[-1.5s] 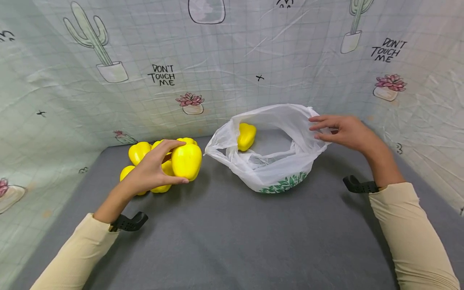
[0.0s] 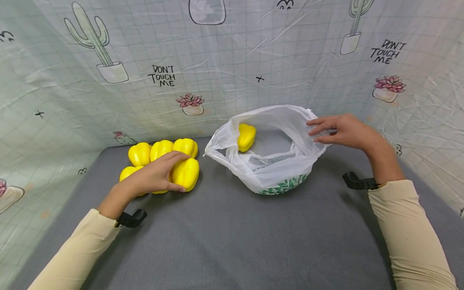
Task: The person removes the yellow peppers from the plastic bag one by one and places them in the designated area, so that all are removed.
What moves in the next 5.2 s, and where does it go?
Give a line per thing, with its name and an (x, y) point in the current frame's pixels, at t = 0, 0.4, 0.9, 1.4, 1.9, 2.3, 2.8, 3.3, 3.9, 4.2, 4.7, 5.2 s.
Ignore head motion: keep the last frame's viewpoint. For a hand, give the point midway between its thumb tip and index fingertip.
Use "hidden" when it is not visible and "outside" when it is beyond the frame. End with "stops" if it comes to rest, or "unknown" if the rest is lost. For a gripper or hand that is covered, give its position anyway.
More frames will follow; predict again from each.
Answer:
yellow bell pepper: (246, 137) (246, 137) (246, 137) (246, 137) (246, 137) (246, 137) (248, 139) (254, 139) (256, 141) (258, 142) (257, 140) (254, 135)
left hand: (186, 174) (185, 174) (205, 147) (253, 138) (260, 140) (250, 138) (248, 136) (260, 140) (264, 144) (264, 145) (260, 142) (257, 139)

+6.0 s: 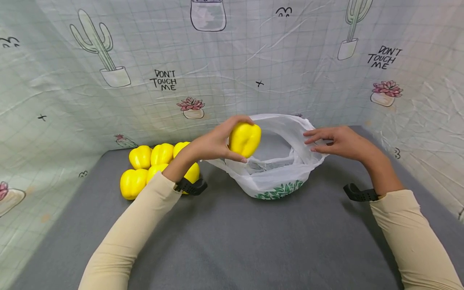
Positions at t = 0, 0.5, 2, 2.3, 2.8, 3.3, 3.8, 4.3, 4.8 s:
yellow bell pepper: (245, 139) (225, 142) (179, 163) (175, 167) (165, 174) (146, 183) (121, 192) (117, 208) (121, 215)
left hand: (248, 142) (228, 145) (182, 165) (178, 167) (167, 174) (149, 184) (120, 191) (114, 205) (116, 213)

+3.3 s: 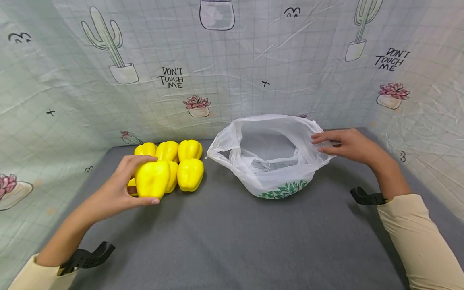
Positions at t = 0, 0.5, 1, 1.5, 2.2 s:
yellow bell pepper: (152, 180) (128, 187) (123, 204) (126, 211) (133, 204)
left hand: (155, 180) (127, 187) (120, 200) (122, 208) (127, 201)

